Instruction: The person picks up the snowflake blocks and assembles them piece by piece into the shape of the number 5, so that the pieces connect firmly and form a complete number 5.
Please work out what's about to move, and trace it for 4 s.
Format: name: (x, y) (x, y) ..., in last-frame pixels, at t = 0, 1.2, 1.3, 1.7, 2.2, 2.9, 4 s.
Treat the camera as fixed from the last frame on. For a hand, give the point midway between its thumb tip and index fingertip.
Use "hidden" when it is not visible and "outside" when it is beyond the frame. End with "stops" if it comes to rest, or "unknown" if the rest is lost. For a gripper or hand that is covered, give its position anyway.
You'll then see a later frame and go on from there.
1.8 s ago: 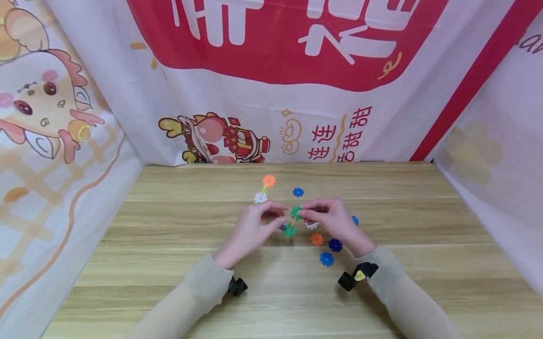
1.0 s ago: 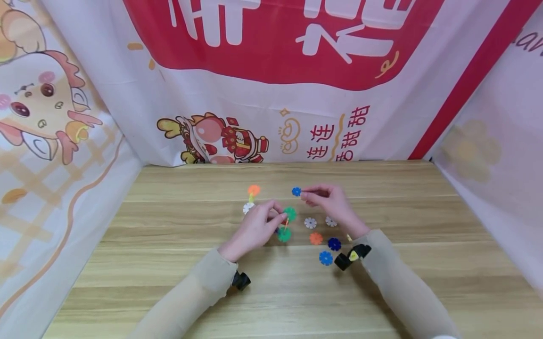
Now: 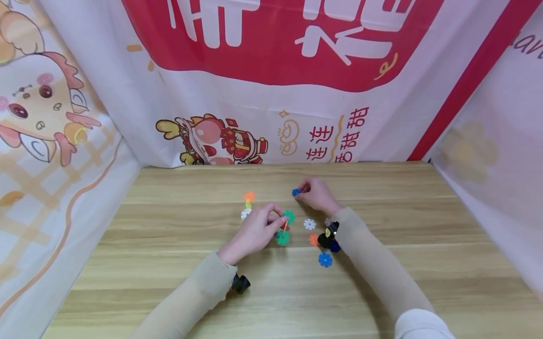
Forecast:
blue snowflake block: (296, 192) (297, 213) (297, 214) (295, 218) (298, 215) stops
white snowflake block: (310, 224) (310, 224) (310, 224) (310, 224) (310, 224) (310, 224) (307, 212)
right hand: (292, 194) (294, 214) (295, 215) (295, 218) (297, 213) (314, 212) (304, 209)

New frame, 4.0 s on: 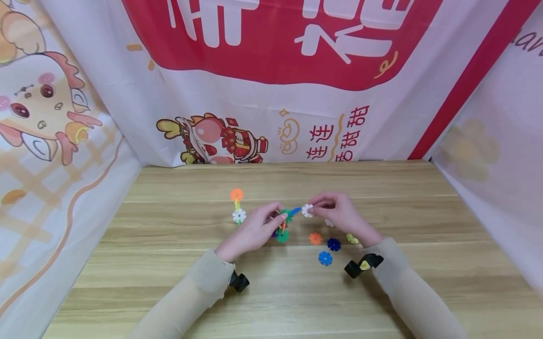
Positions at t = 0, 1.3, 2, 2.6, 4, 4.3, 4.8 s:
multicolored snowflake block chain: (281, 235) (280, 237) (281, 237) (282, 239) (275, 257) (279, 256) (281, 260)
blue snowflake block: (296, 211) (296, 214) (297, 215) (295, 216) (291, 219) stops
white snowflake block: (307, 211) (306, 208) (307, 208) (304, 210) (295, 209) stops
right hand: (304, 208) (304, 203) (306, 203) (303, 207) (302, 199) (311, 214) (309, 236)

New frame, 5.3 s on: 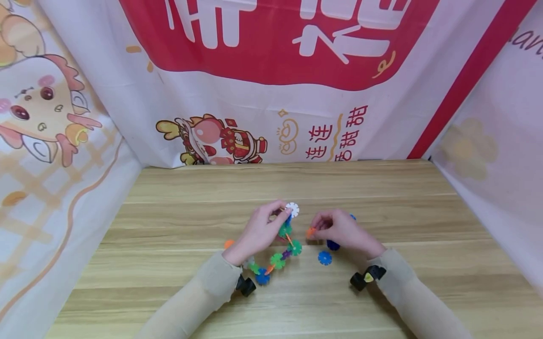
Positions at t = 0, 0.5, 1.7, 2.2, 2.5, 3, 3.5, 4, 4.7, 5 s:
orange snowflake block: (311, 233) (307, 209) stops
dark blue snowflake block: (333, 245) (333, 245) (333, 245) (333, 245) (333, 245) (332, 243) (331, 231) (323, 215) (316, 205) (316, 206)
right hand: (306, 232) (305, 208) (302, 210) (320, 218) (327, 237) (326, 242) (325, 230) (318, 213) (313, 201) (312, 202)

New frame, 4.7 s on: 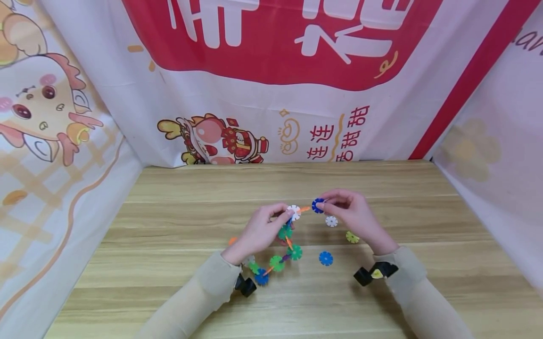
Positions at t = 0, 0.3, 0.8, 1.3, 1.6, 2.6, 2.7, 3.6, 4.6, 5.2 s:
multicolored snowflake block chain: (277, 264) (278, 264) (279, 265) (281, 266) (285, 266) (313, 269) stops
blue snowflake block: (289, 223) (289, 223) (290, 223) (292, 225) (293, 222) (297, 233) (296, 232) (289, 231) stops
white snowflake block: (294, 213) (294, 213) (295, 213) (296, 215) (296, 212) (294, 223) (293, 221) (286, 221) stops
orange snowflake block: (305, 209) (305, 210) (306, 210) (306, 213) (305, 208) (299, 212) (298, 212) (290, 210) stops
dark blue snowflake block: (318, 205) (318, 206) (315, 207) (315, 209) (314, 203) (303, 202) (302, 201) (294, 200) stops
blue snowflake block: (326, 259) (326, 259) (326, 259) (326, 259) (326, 259) (326, 259) (326, 259) (326, 257) (320, 209) (309, 200)
left hand: (291, 215) (291, 215) (292, 216) (293, 217) (293, 215) (295, 204) (294, 202) (288, 202) stops
right hand: (315, 201) (313, 202) (311, 204) (310, 205) (310, 199) (303, 197) (303, 196) (317, 257) (317, 208) (307, 200)

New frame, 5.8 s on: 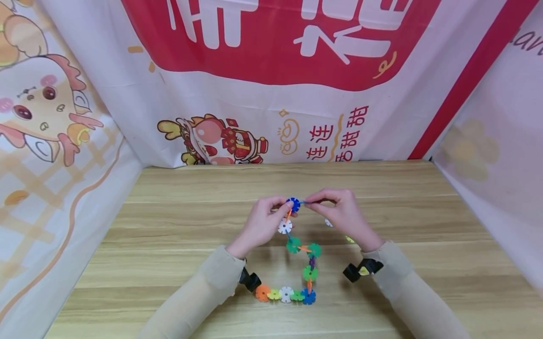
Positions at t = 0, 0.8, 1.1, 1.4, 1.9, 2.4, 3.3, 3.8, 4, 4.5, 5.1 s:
white snowflake block: (328, 222) (328, 222) (328, 222) (328, 222) (328, 222) (328, 222) (330, 221) (327, 221) (322, 213) (316, 200) (312, 198)
right hand: (302, 202) (300, 204) (300, 204) (302, 199) (296, 202) (302, 199) (325, 221) (322, 219) (317, 211) (313, 195) (309, 193)

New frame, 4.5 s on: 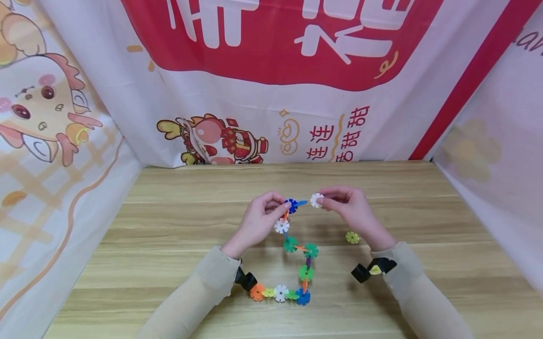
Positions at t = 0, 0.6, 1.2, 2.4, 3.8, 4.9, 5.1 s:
left hand: (285, 205) (286, 205) (285, 205) (285, 206) (293, 211) stops

